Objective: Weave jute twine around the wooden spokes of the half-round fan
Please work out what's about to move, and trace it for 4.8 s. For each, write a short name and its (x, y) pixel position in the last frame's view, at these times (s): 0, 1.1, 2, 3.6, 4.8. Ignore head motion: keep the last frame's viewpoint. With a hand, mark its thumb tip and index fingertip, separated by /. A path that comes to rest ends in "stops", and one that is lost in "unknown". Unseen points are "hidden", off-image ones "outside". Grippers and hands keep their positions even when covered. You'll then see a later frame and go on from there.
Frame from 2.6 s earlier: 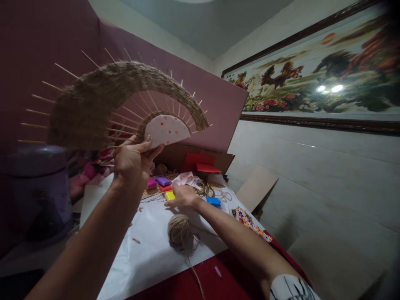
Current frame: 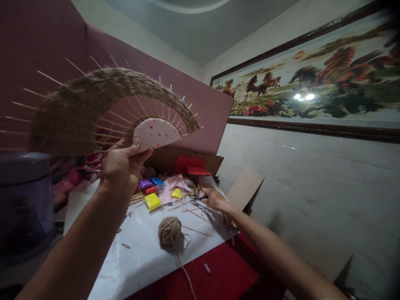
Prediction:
half-round jute fan with wooden spokes: (118, 112) (119, 114) (140, 126) (198, 157) (188, 149)
ball of jute twine: (169, 232) (169, 232) (169, 232) (169, 232) (178, 189)
thin wooden skewer: (197, 231) (186, 209) hidden hidden hidden
left hand: (144, 144)/(132, 138) (141, 144)/(136, 138) (144, 148)/(143, 142) (179, 167)/(180, 161) (171, 160)/(173, 155)

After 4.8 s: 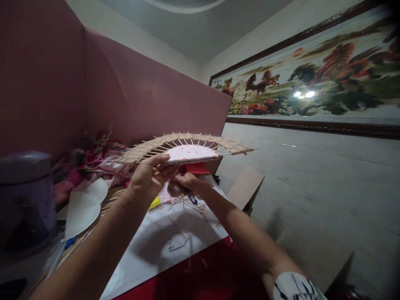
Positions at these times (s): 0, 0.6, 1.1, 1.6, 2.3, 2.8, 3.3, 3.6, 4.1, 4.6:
half-round jute fan with wooden spokes: (184, 148) (183, 145) (184, 145) (184, 146) (184, 148) (183, 147) (183, 150) (180, 157) (160, 180) (164, 198)
ball of jute twine: (176, 187) (173, 232) (168, 205) (173, 202) (178, 199) (170, 203) (161, 208) (160, 211) (163, 217) hidden
left hand: (168, 158)/(170, 154) (166, 156)/(167, 152) (165, 155)/(167, 152) (167, 155)/(168, 152) (167, 156)/(167, 153) (165, 156)/(164, 152) (166, 157)/(167, 154) (168, 168)/(169, 163) (150, 205)/(151, 198) (151, 223)/(154, 217)
right hand: (173, 178)/(176, 184) (164, 220)/(167, 219) (163, 199)/(166, 201) (170, 195)/(169, 198) (176, 191)/(175, 198) unknown

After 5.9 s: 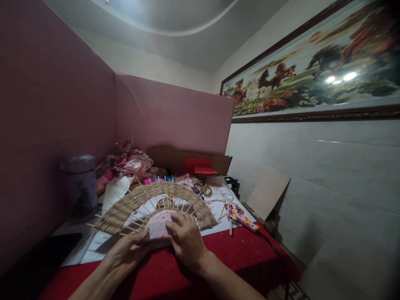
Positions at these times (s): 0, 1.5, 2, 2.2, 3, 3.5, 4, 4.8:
left hand: (151, 232)/(151, 225) (164, 229)/(175, 215) (174, 236)/(174, 213) (173, 234)/(174, 212) (167, 215)/(171, 204) (169, 216)/(172, 207) (169, 216)/(173, 209) (160, 220)/(169, 218)
right hand: (167, 236)/(164, 224) (178, 225)/(172, 222) (178, 220)/(175, 219) (179, 219)/(176, 217) (171, 205)/(167, 195) (173, 213)/(169, 196) (177, 215)/(170, 197) (169, 211)/(166, 214)

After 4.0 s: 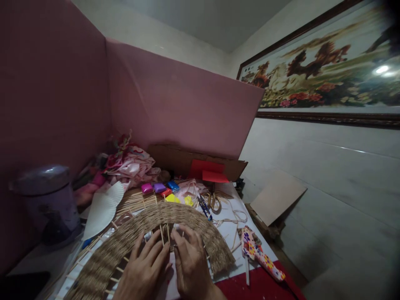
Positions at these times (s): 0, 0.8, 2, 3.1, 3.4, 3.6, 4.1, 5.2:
full rectangular yellow clay packet: (173, 199) (173, 199) (173, 199) (173, 199) (173, 199) (173, 197) (177, 212) (166, 240)
left hand: (169, 257)/(174, 243) (155, 269)/(168, 260) unknown
right hand: (179, 255)/(172, 231) (169, 262)/(164, 262) unknown

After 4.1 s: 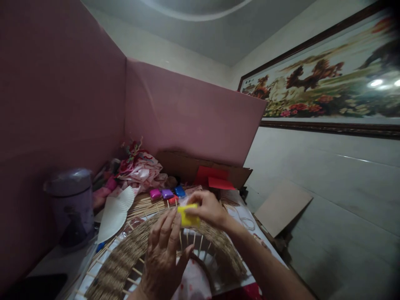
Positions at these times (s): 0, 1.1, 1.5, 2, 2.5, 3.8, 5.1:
full rectangular yellow clay packet: (189, 216) (180, 243) (162, 200) (142, 205) stops
small yellow clay in clear wrapper: hidden hidden (193, 201) (193, 207) (182, 233) (182, 230) (190, 214)
left hand: (186, 242)/(182, 216) (187, 244)/(179, 219) (157, 209)/(159, 199) (189, 202)/(189, 195) (194, 233)/(191, 232) (195, 232)/(190, 229) (190, 238)/(191, 250)

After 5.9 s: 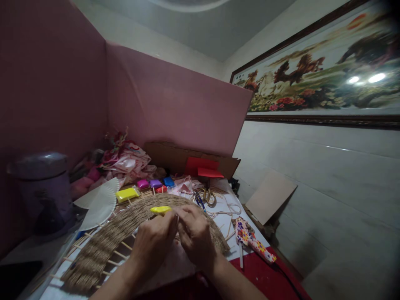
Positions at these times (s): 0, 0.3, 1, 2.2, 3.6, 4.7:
small yellow clay in clear wrapper: (161, 210) (165, 209) (170, 213) (168, 213) (169, 213) (160, 208)
left hand: (174, 219)/(173, 228) (176, 226)/(176, 234) (175, 215)/(170, 219) (173, 209)/(170, 214) (171, 210)/(168, 212) (164, 206)/(160, 208)
right hand: (181, 221)/(172, 210) (182, 216)/(172, 208) (177, 215)/(177, 216) (177, 215)/(178, 218) (179, 213)/(180, 213) (198, 197)/(195, 197)

